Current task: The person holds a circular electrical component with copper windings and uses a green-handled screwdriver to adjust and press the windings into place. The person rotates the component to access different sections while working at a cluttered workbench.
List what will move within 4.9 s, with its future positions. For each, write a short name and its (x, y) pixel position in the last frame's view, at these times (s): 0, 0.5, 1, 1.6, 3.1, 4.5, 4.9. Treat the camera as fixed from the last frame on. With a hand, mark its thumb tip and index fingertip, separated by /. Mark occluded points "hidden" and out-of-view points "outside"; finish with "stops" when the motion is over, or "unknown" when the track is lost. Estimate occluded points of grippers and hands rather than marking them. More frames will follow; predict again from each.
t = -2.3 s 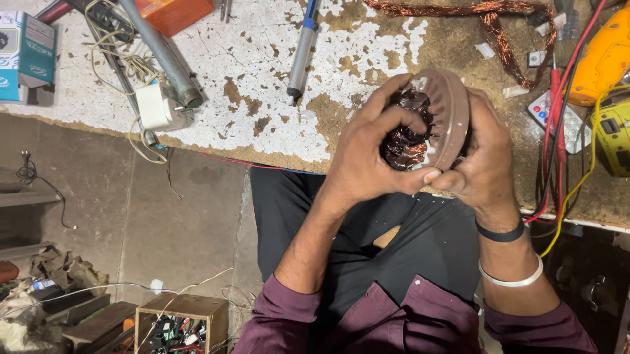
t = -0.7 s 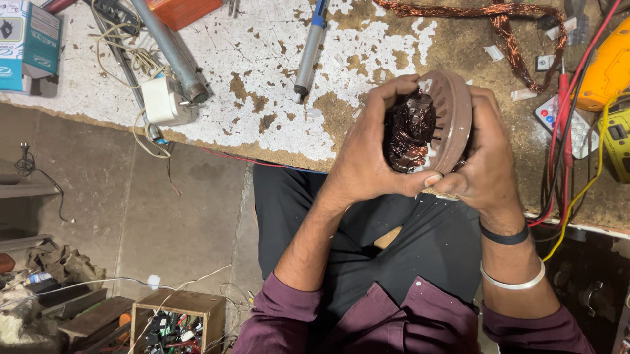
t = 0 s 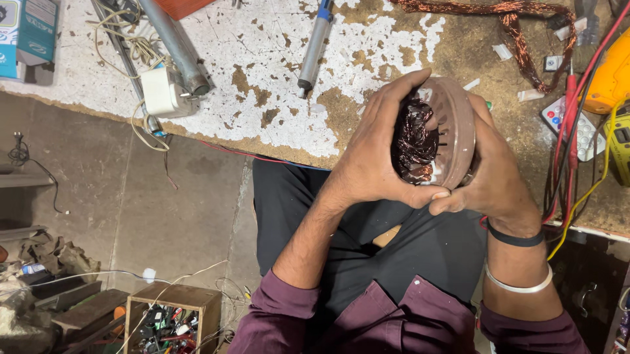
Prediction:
round brown motor stator with copper windings: (439, 135) (437, 131) (439, 130) (430, 140) (431, 137) (456, 134) (445, 122)
left hand: (443, 195)/(416, 78) (446, 188)/(405, 73) (416, 115)/(407, 116) (416, 126)/(403, 118) (413, 137)/(405, 120) (436, 209)/(421, 77) (445, 176)/(400, 70)
right hand: (432, 216)/(434, 97) (430, 199)/(432, 108) (435, 181)/(431, 115) (437, 194)/(430, 123) (419, 195)/(448, 98) (421, 196)/(457, 105) (440, 170)/(451, 103)

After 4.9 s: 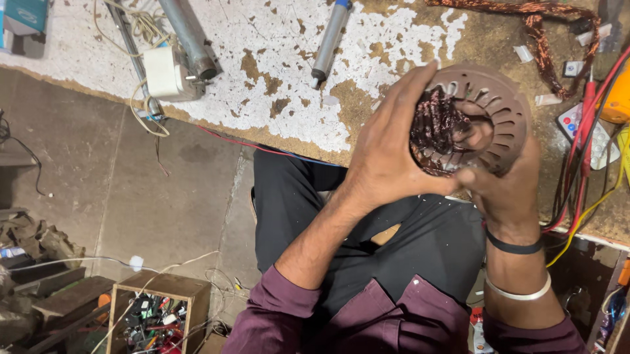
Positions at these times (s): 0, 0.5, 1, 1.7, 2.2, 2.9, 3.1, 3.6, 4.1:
round brown motor stator with copper windings: (470, 123) (460, 112) (459, 113) (461, 118) (469, 112) (460, 117) (458, 118) (473, 129) (482, 136)
left hand: (460, 179)/(426, 64) (460, 170)/(416, 61) (467, 175)/(420, 62) (467, 184)/(425, 63) (466, 172)/(440, 92) (458, 168)/(399, 70) (453, 165)/(420, 73) (416, 147)/(435, 85) (455, 147)/(446, 95)
right hand: (463, 174)/(476, 104) (452, 150)/(455, 98) (451, 135)/(459, 100) (464, 142)/(465, 111) (540, 124)/(496, 92) (467, 118)/(473, 89) (463, 111)/(470, 85) (484, 113)/(489, 95) (505, 111)/(498, 99)

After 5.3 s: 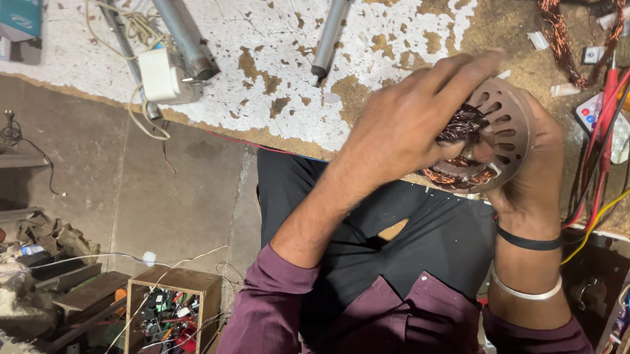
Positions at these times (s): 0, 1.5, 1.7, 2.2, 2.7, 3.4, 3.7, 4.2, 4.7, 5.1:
round brown motor stator with copper windings: (475, 135) (466, 93) (462, 91) (470, 95) (471, 95) (444, 79) (432, 64) (440, 83) stops
left hand: (467, 146)/(494, 57) (428, 100)/(422, 56) (428, 102)/(418, 55) (439, 106)/(428, 61) (409, 109)/(418, 59) (419, 116)/(414, 78) (423, 103)/(412, 83) (424, 134)/(408, 70) (426, 134)/(423, 105) (430, 129)/(425, 88)
right hand: (511, 104)/(492, 86) (439, 132)/(462, 118) (450, 126)/(469, 123) (466, 112)/(481, 119) (446, 140)/(532, 101) (500, 117)/(525, 97) (439, 128)/(461, 101) (475, 111)/(490, 104) (479, 105)/(497, 99) (447, 127)/(461, 132)

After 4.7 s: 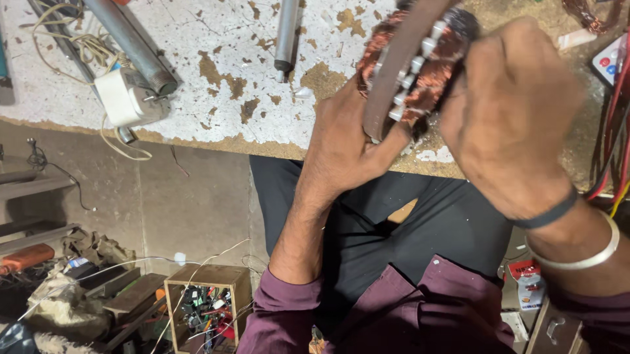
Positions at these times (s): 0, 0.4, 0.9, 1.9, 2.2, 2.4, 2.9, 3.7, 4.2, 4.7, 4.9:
round brown motor stator with copper windings: (413, 61) (411, 60) (417, 65) (417, 67) (416, 65) (439, 77) (436, 75) (440, 83) (423, 72) (439, 88) (439, 84)
left hand: (405, 121)/(399, 88) (408, 116)/(397, 69) (402, 119)/(392, 56) (403, 120)/(396, 61) (411, 115)/(413, 58) (430, 128)/(405, 43) (427, 125)/(400, 41) (428, 132)/(407, 51) (403, 129)/(388, 58) (421, 136)/(403, 56) (421, 133)/(401, 55)
right hand: (462, 81)/(480, 72) (429, 110)/(445, 114) (486, 84)/(486, 83) (428, 118)/(438, 116) (458, 97)/(462, 92) (457, 86)/(490, 117) (461, 84)/(470, 91) (438, 98)/(449, 97) (430, 130)/(429, 125) (465, 86)/(485, 122) (464, 92)/(483, 106)

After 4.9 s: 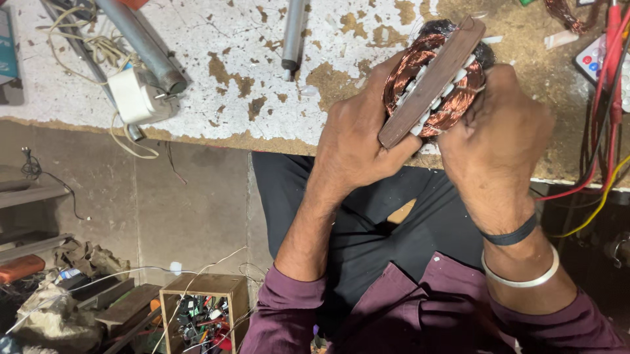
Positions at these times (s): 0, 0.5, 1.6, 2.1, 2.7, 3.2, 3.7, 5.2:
round brown motor stator with copper windings: (433, 82) (410, 73) (427, 85) (418, 80) (408, 105) (406, 112) (404, 108) (409, 105)
green-handled screwdriver: (526, 2) (526, 2) (526, 2) (526, 2) (520, 20) (510, 180) (498, 163) (448, 154)
left hand: (418, 128)/(397, 55) (395, 116)/(380, 53) (404, 134)/(402, 97) (397, 127)/(394, 93) (372, 149)/(380, 123) (370, 151)/(376, 129) (372, 150)/(382, 120) (377, 148)/(380, 125)
right hand: (457, 89)/(475, 101) (421, 123)/(427, 120) (472, 99)/(472, 119) (457, 116)/(458, 118) (524, 45)/(528, 24) (492, 191)/(489, 166) (476, 170)/(476, 148) (426, 148)/(438, 151)

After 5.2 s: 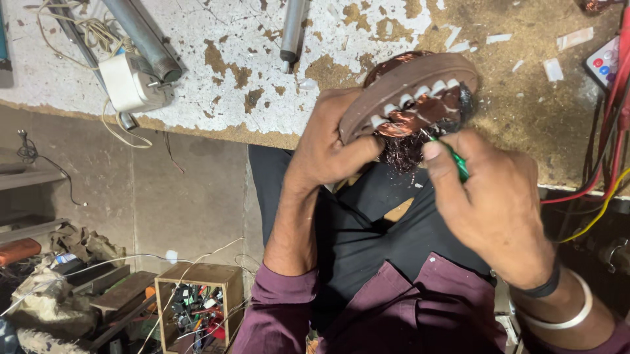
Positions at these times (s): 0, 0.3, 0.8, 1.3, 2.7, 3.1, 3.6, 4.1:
round brown motor stator with copper windings: (411, 101) (414, 101) (413, 100) (409, 101) (399, 77) (403, 82) (413, 79) (418, 75)
green-handled screwdriver: (450, 156) (448, 159) (434, 171) (481, 179) (487, 76) (494, 99) (504, 91) (508, 91)
left hand: (376, 146)/(380, 122) (383, 145)/(382, 121) (377, 138)/(379, 114) (376, 144)/(383, 109) (368, 100)/(353, 32) (414, 136)/(414, 112) (417, 128)/(412, 112) (413, 118)/(407, 103)
right hand: (427, 147)/(440, 151) (414, 142)/(430, 148) (415, 159)/(432, 160) (465, 178)/(482, 164) (424, 111)/(472, 87) (421, 129)/(471, 73) (432, 119)/(483, 85) (436, 125)/(488, 96)

